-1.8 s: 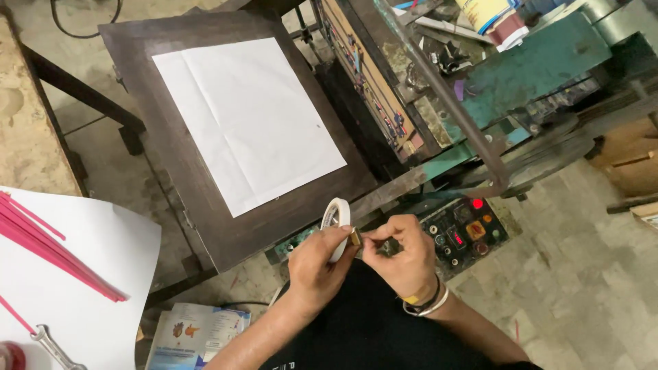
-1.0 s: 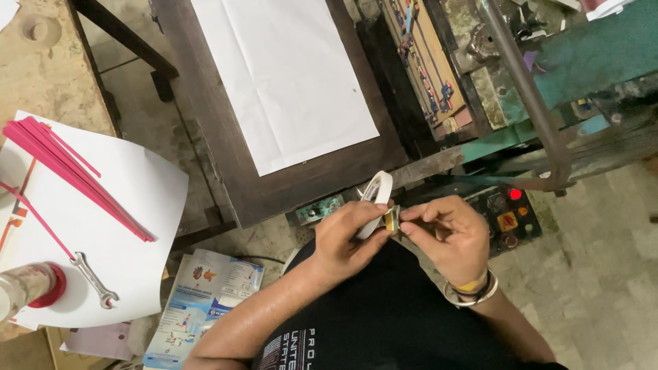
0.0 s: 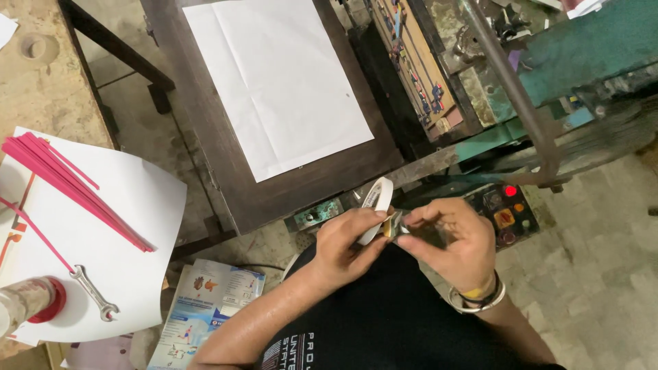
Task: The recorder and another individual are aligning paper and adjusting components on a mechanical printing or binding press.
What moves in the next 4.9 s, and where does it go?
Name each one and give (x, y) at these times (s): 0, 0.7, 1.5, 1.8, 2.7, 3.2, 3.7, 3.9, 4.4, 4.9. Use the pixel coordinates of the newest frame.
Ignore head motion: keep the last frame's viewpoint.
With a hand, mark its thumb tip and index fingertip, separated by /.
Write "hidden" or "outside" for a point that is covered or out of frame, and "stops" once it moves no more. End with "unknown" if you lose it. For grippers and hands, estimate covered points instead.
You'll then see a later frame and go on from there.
white tape roll: (375, 208) (374, 205) (377, 207) (378, 209) (383, 209) (349, 184) (337, 180) (335, 176) (354, 179) (381, 197)
small yellow-grey block: (394, 225) (392, 229) (391, 229) (392, 228) (403, 221) (620, 88) (554, 64) (554, 66) stops
red-pink block: hidden hidden hidden hidden hidden hidden hidden (507, 56) (551, 94) (422, 227)
left hand: (389, 238)/(381, 215) (387, 236)/(387, 223) (388, 235)/(387, 224) (388, 235)/(387, 219) (389, 235)/(379, 197) (344, 200)/(347, 171) (336, 192)/(320, 161) (335, 190)/(317, 159) (342, 197)/(331, 165) (384, 213)/(386, 183)
right hand: (411, 229)/(426, 211) (403, 222)/(408, 210) (401, 227)/(411, 214) (399, 225)/(408, 214) (408, 239)/(423, 197) (598, 103)/(644, 86) (542, 68)/(572, 35) (510, 73)/(515, 42) (559, 92)/(567, 61) (435, 223)/(410, 205)

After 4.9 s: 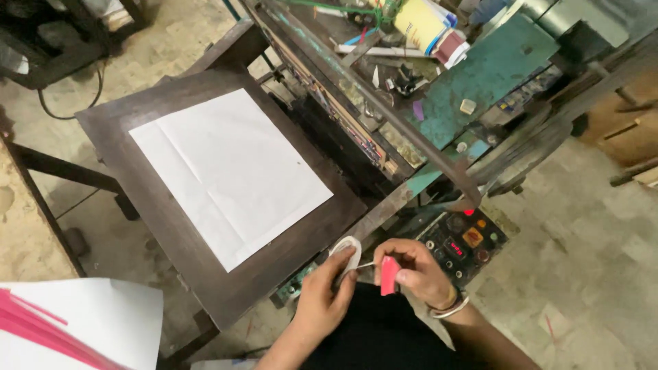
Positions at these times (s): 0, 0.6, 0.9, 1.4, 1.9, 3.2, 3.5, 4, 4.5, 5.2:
white tape roll: (345, 257) (340, 276) (336, 274) (331, 273) (344, 251) (339, 249) (332, 249) (322, 257) (314, 262) (304, 259)
red-pink block: (390, 275) (381, 254) (377, 257) (376, 258) (383, 252) (361, 261) (355, 261) (345, 262) (337, 260) hidden
left hand: (352, 271)/(347, 244) (359, 269)/(358, 261) (356, 268)/(355, 263) (354, 265)/(351, 261) (360, 276)/(348, 248) (355, 267)/(350, 253) (349, 267)/(339, 251) (345, 271)/(331, 255) (336, 275)/(319, 261) (324, 277)/(315, 263)
right hand: (398, 270)/(375, 257) (399, 270)/(387, 245) (396, 273)/(381, 248) (389, 257)/(384, 249) (401, 243)/(393, 238) (365, 256)/(372, 247) (367, 263)/(378, 242) (362, 257)/(375, 240) (356, 253)/(371, 239) (346, 261)/(366, 252)

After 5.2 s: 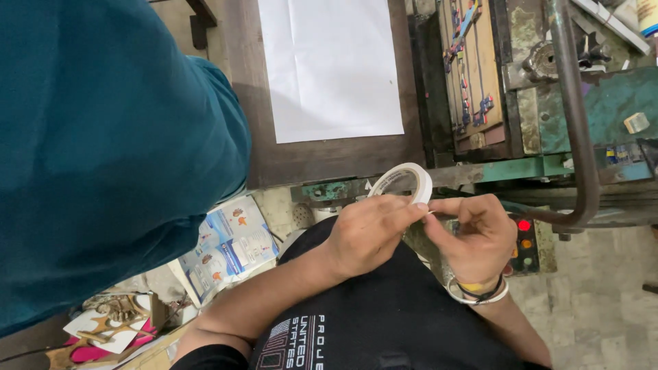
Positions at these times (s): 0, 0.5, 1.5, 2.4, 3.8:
white tape roll: (402, 190) (384, 186) (377, 200) (374, 206) (336, 210)
left hand: (406, 219)/(422, 202) (393, 209)/(396, 195) (388, 215)/(376, 201) (382, 221)/(369, 195) (353, 207)/(355, 200)
right hand: (427, 215)/(460, 219) (405, 199)/(436, 210) (446, 184)/(469, 184) (409, 227)/(424, 174) (411, 223)/(418, 195)

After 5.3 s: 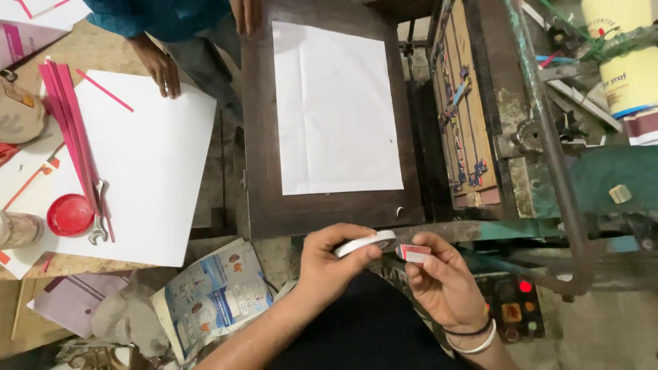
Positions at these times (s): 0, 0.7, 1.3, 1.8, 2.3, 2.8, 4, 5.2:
white tape roll: (365, 244) (369, 233) (358, 236) (359, 247) (360, 240) (377, 220) (422, 219) (377, 261)
red-pink block: (414, 253) (398, 254) (390, 263) (382, 268) (421, 255) outside (606, 170) (606, 170)
purple block: hidden hidden hidden hidden (555, 156) (555, 156) hidden (443, 255)
left hand: (379, 252)/(378, 239) (394, 263)/(393, 237) (381, 268)/(387, 256) (373, 272)/(364, 249) (371, 259)/(366, 225) (373, 227)/(367, 195) (414, 231)/(409, 200) (401, 259)/(404, 248)
right hand: (430, 257)/(418, 240) (406, 259)/(414, 250) (392, 256)/(413, 262) (450, 240)/(472, 232) (412, 264)/(427, 234) outside unknown

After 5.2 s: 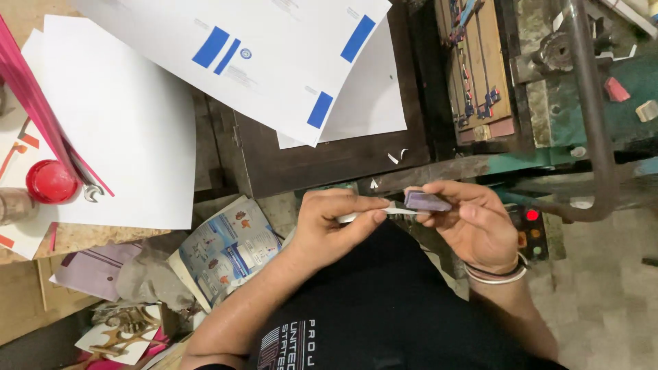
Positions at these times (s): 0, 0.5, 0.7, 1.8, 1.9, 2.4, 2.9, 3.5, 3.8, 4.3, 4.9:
white tape roll: (355, 217) (363, 218) (363, 219) (366, 201) (370, 205) (375, 202) (373, 204) (376, 207) (375, 207) (389, 214) (387, 199)
purple block: (427, 201) (417, 210) (417, 210) (401, 220) (392, 222) (399, 221) (394, 219) (396, 223) (397, 223) (404, 231) (419, 217)
left hand: (380, 212)/(383, 201) (392, 218)/(392, 209) (393, 218)/(392, 211) (378, 236)/(371, 194) (380, 237)/(376, 198) (394, 234)/(392, 200) (389, 232)/(391, 208) (388, 231)/(391, 210) (390, 229)/(393, 208) (398, 233)/(401, 211) (399, 227)/(388, 184)
right hand: (461, 202)/(434, 185) (441, 228)/(416, 196) (432, 228)/(413, 195) (425, 216)/(419, 207) (406, 220)/(404, 214) (416, 221)/(422, 214) (403, 220)/(409, 214) (398, 226)/(407, 221) (401, 223)/(424, 227) (423, 221)/(457, 217) (428, 225)/(447, 184)

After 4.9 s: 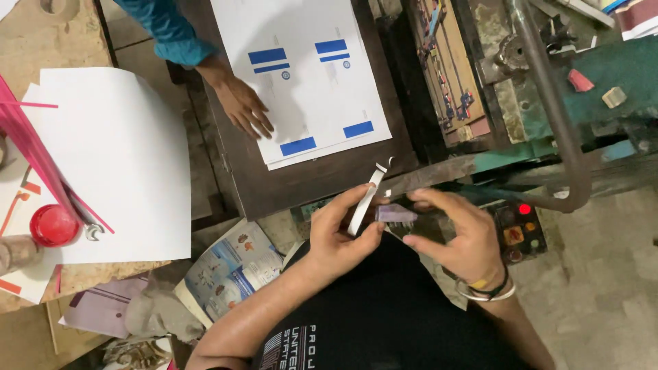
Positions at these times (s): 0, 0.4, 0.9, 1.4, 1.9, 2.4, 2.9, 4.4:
white tape roll: (365, 202) (356, 205) (338, 216) (341, 219) (353, 211) outside (513, 30) hidden
small yellow-grey block: (614, 98) (614, 98) (614, 98) (614, 98) (614, 98) hidden hidden (325, 191)
purple block: (395, 215) (410, 212) (444, 149) (536, 122) (536, 122) (536, 122) hidden hidden
left hand: (380, 227)/(364, 188) (377, 224)/(368, 193) (336, 233)/(319, 202) (334, 229)/(322, 202) (339, 230)/(330, 198) (334, 226)/(306, 191) (333, 226)/(309, 191) (245, 306)/(241, 268)
right hand: (410, 224)/(422, 184) (403, 227)/(404, 202) (436, 162)/(449, 146) (525, 126)/(558, 119) (374, 220)/(363, 195) (565, 22)/(571, 9) (510, 40)/(523, 7) (325, 202)/(322, 180)

